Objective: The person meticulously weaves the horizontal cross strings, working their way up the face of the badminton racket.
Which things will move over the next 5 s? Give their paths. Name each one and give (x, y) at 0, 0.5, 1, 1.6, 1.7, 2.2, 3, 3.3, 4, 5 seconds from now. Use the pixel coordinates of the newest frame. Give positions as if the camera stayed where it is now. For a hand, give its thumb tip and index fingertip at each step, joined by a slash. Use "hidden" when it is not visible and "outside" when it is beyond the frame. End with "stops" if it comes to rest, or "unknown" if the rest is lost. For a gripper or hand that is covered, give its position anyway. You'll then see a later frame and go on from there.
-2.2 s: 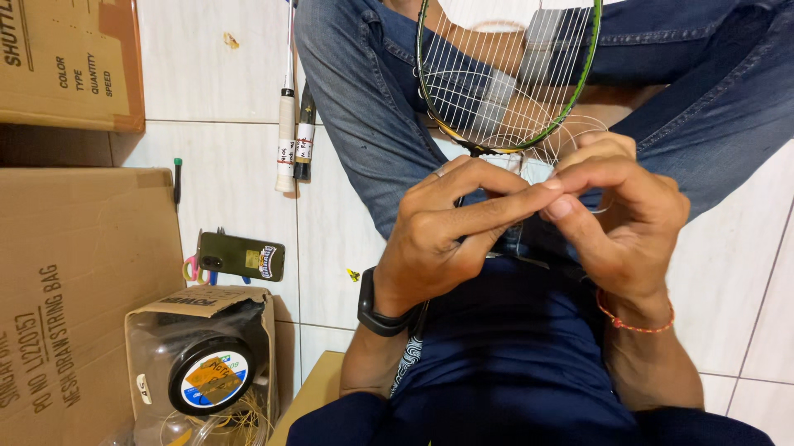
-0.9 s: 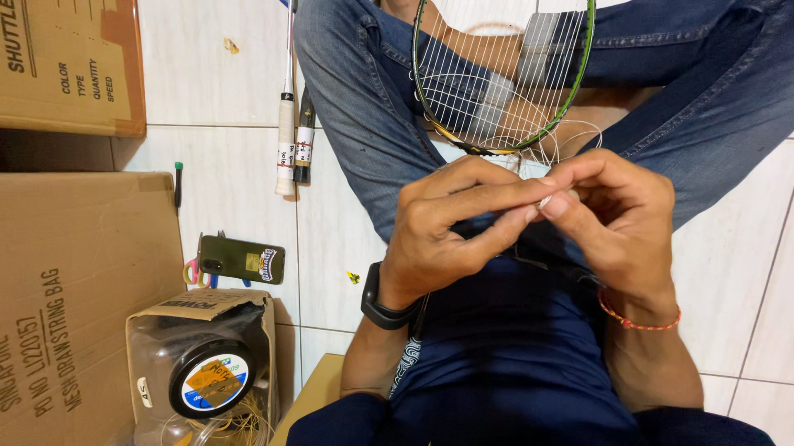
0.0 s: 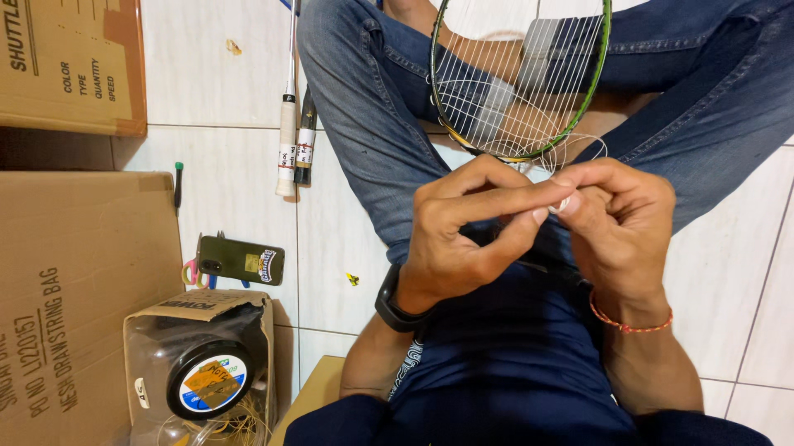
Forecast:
white racket string: (568, 151) (521, 176) (565, 136) (610, 72) (601, 72) (575, 91) (604, 69) (578, 100) (570, 76) (588, 110)
left hand: (536, 204)/(556, 184) (495, 151)/(525, 118) (548, 83)/(621, 18) (589, 30)/outside (591, 34)/outside (552, 50)/outside (603, 51)/outside (577, 53)/(597, 33) (551, 50)/(581, 28) (582, 86)/(644, 43)
right hand: (559, 195)/(556, 185) (525, 142)/(522, 143) (588, 66)/(571, 61) (625, 2)/outside (613, 7)/outside (572, 37)/(570, 11) (619, 21)/(597, 20) (576, 57)/(586, 29) (572, 27)/(574, 21) (600, 71)/(576, 42)

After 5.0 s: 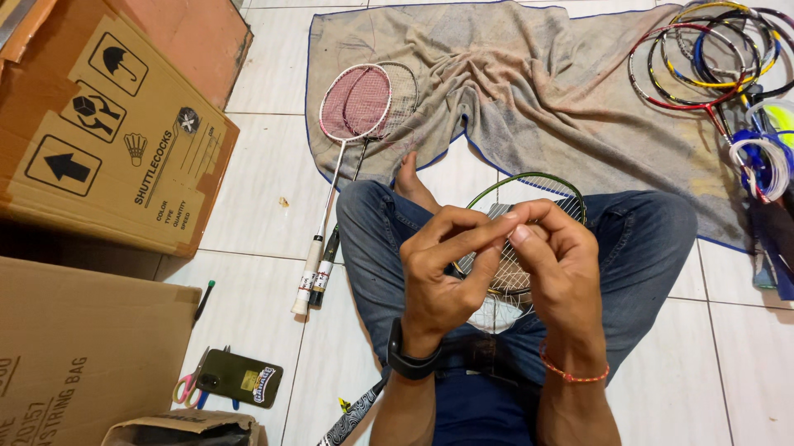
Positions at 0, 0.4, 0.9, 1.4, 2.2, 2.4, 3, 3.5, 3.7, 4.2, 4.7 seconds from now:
white racket string: (506, 245) (500, 242) (498, 241) (514, 245) (509, 241) (504, 241) (493, 231) (498, 236) (503, 235) (518, 228) (525, 235)
left hand: (498, 233)/(510, 219) (490, 228)/(505, 212) (481, 224)/(499, 206) (507, 231)/(519, 216) (505, 218)/(508, 204) (497, 214)/(502, 203) (476, 216)/(489, 212) (480, 222)/(494, 217) (499, 227)/(503, 219) (512, 220)/(515, 207) (515, 227)/(527, 204)
right hand: (513, 231)/(502, 219) (506, 228)/(499, 223) (508, 226)/(499, 218) (518, 222)/(509, 217) (512, 221)/(511, 212) (508, 219)/(506, 209) (501, 227)/(497, 223) (512, 242)/(505, 206) (497, 241)/(491, 201) (520, 216)/(517, 213) (539, 218)/(536, 216)

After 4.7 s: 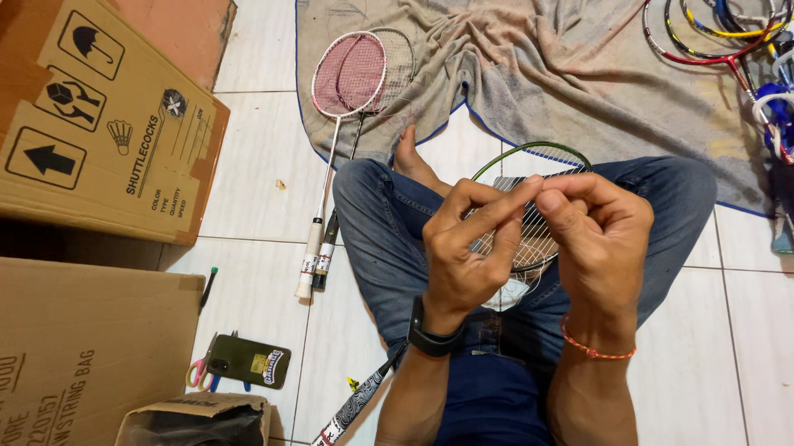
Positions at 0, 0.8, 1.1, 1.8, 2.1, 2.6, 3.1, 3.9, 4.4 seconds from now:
white racket string: (527, 213) (529, 208) (513, 212) (508, 209) (522, 218) (525, 217) (519, 213) (508, 215) (528, 203)
left hand: (516, 205)/(529, 179) (521, 209)/(521, 201) (502, 211)/(500, 204) (498, 203)/(507, 194) (510, 203)/(525, 190) (517, 209)/(527, 196) (514, 207)/(515, 200) (503, 203)/(512, 195) (523, 205)/(523, 192)
right hand: (543, 193)/(539, 191) (538, 200)/(537, 202) (524, 211)/(525, 210) (516, 192)/(509, 195) (534, 194)/(524, 194) (530, 196)/(527, 192) (527, 204)/(524, 200) (515, 196)/(512, 199) (537, 194)/(530, 189)

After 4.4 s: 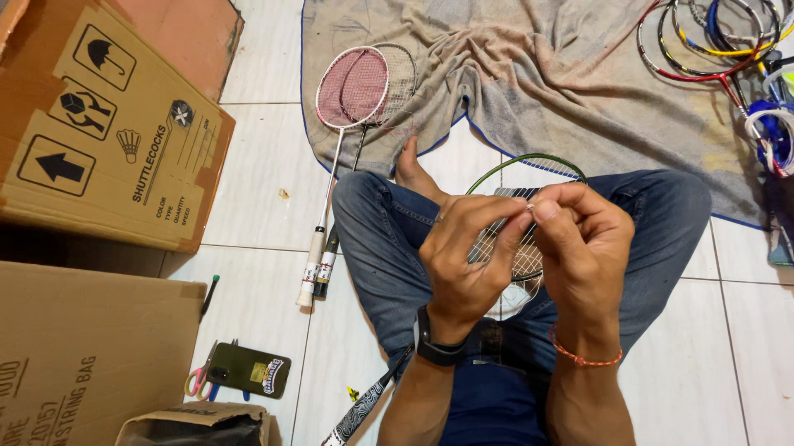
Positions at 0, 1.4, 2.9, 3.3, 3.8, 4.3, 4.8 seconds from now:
white racket string: (531, 213) (522, 224) (520, 233) (506, 225) (502, 212) (485, 221) (506, 216)
left hand: (527, 214)/(526, 202) (508, 213)/(519, 200) (515, 225)/(526, 216) (494, 212)/(508, 204) (484, 211)/(495, 206) (469, 205)/(479, 205) (459, 206)/(474, 199)
right hand: (540, 204)/(532, 200) (515, 206)/(505, 207) (527, 224)/(526, 220) (513, 224)/(520, 238) (506, 214)/(511, 227) (498, 223)/(521, 273) (543, 215)/(550, 265)

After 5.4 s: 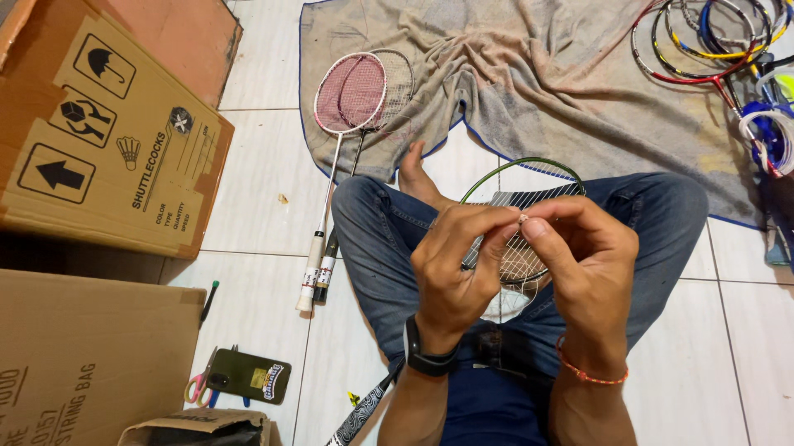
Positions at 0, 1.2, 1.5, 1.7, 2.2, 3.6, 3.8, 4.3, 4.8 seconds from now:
white racket string: (522, 221) (492, 225) (496, 227) (509, 225) (503, 225) (521, 226) (528, 231) (533, 229) (514, 233)
left hand: (510, 224)/(512, 214) (475, 216)/(484, 214) (482, 217)/(494, 216) (501, 219)/(505, 212) (495, 221)/(494, 222) (518, 230)/(516, 225) (522, 234)/(526, 227) (523, 236)/(525, 229) (499, 229)/(501, 228)
right hand: (528, 221)/(527, 218) (505, 227)/(493, 217) (507, 223)/(499, 214) (519, 216)/(510, 210) (507, 219)/(509, 211) (531, 230)/(522, 223) (534, 232)/(528, 226) (536, 241)/(533, 231) (521, 233)/(520, 227)

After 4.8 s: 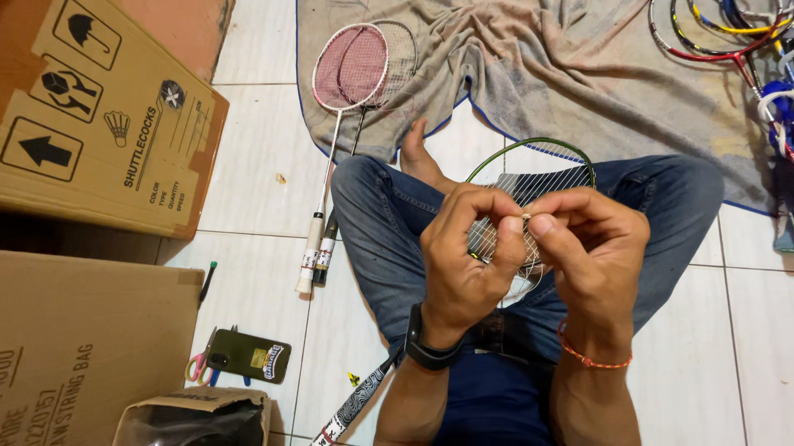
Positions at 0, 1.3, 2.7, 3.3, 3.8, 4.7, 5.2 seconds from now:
white racket string: (526, 219) (536, 222) (524, 217) (546, 217) (545, 221) stops
left hand: (512, 215)/(513, 214) (533, 215)/(538, 205) (513, 212)/(520, 208) (546, 218)/(549, 210) (539, 213)/(545, 198) (538, 221)/(545, 213) (532, 222)/(538, 215)
right hand: (532, 219)/(531, 213) (544, 210)/(538, 206) (529, 206)/(528, 208) (558, 206)/(545, 205) (552, 207)/(545, 201) (552, 212)/(551, 205) (543, 221)/(545, 214)

